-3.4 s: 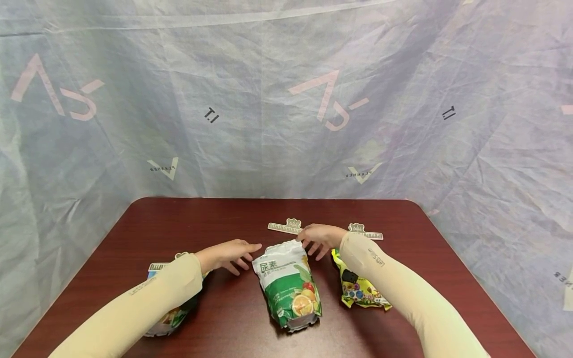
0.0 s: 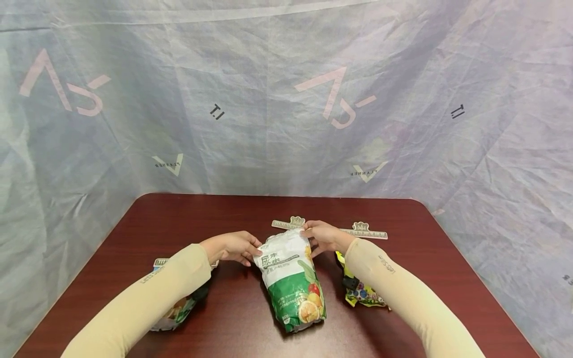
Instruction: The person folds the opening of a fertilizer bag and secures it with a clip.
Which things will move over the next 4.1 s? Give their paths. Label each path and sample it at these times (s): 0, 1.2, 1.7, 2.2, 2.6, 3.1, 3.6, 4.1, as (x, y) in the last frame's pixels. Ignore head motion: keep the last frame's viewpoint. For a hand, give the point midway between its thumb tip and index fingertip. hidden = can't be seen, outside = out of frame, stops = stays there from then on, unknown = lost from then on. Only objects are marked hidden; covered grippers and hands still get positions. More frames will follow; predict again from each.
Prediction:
green and white fertilizer bag: (291, 280) (290, 272) (289, 267) (289, 263) (288, 258) (288, 256) (288, 250) (288, 244)
left hand: (264, 254) (267, 241) (267, 235) (268, 229) (267, 225) (266, 223) (267, 219) (268, 217)
right hand: (302, 233) (308, 224) (310, 221) (311, 217) (312, 214) (313, 213) (315, 210) (316, 207)

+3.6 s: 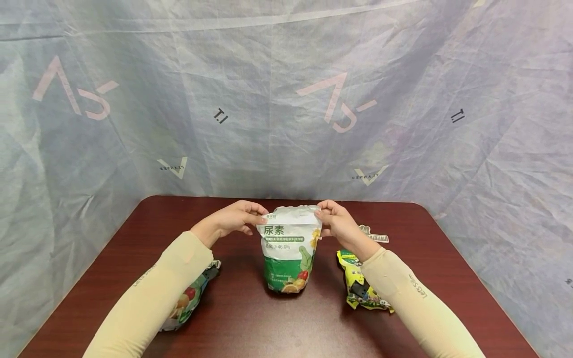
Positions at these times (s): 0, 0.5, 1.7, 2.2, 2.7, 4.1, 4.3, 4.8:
right hand: (316, 211) (318, 209) (321, 201) (311, 208) (301, 216) (294, 228) stops

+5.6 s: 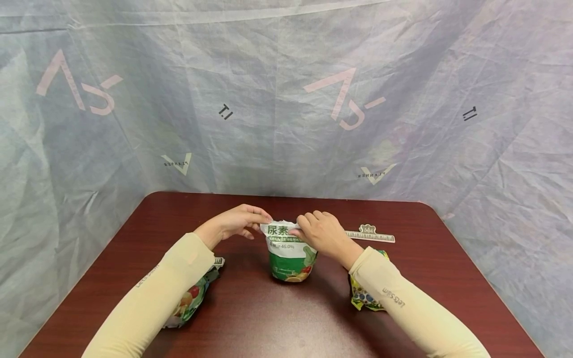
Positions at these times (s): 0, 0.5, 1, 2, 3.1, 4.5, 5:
left hand: (272, 222) (271, 223) (273, 222) (288, 226) (286, 229) (279, 232) (277, 233)
right hand: (299, 230) (298, 232) (297, 231) (297, 230) (298, 232) (309, 234) (310, 236)

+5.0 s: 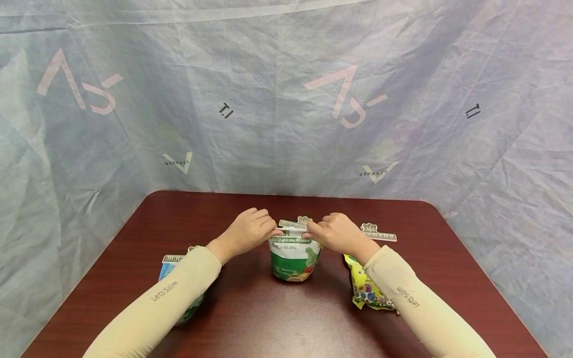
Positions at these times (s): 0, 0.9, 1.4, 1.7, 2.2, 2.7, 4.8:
right hand: (311, 235) (310, 233) (312, 234) (312, 231) (310, 214) (311, 206) unknown

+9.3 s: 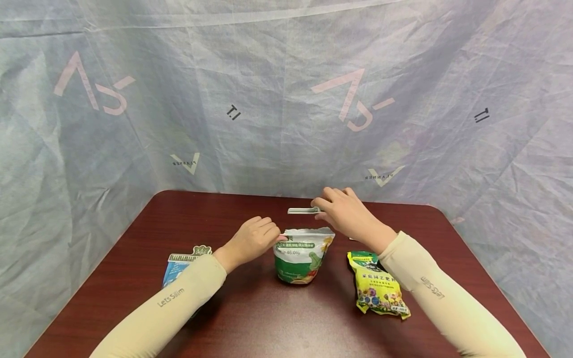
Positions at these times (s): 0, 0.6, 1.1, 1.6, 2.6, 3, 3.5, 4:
white piano-key patterned clip: (311, 210) (307, 219) (306, 227) (307, 229) (300, 236) (296, 236) (293, 236) (289, 236)
right hand: (315, 214) (315, 221) (314, 228) (313, 230) (311, 233) (307, 236) (302, 236) (294, 235)

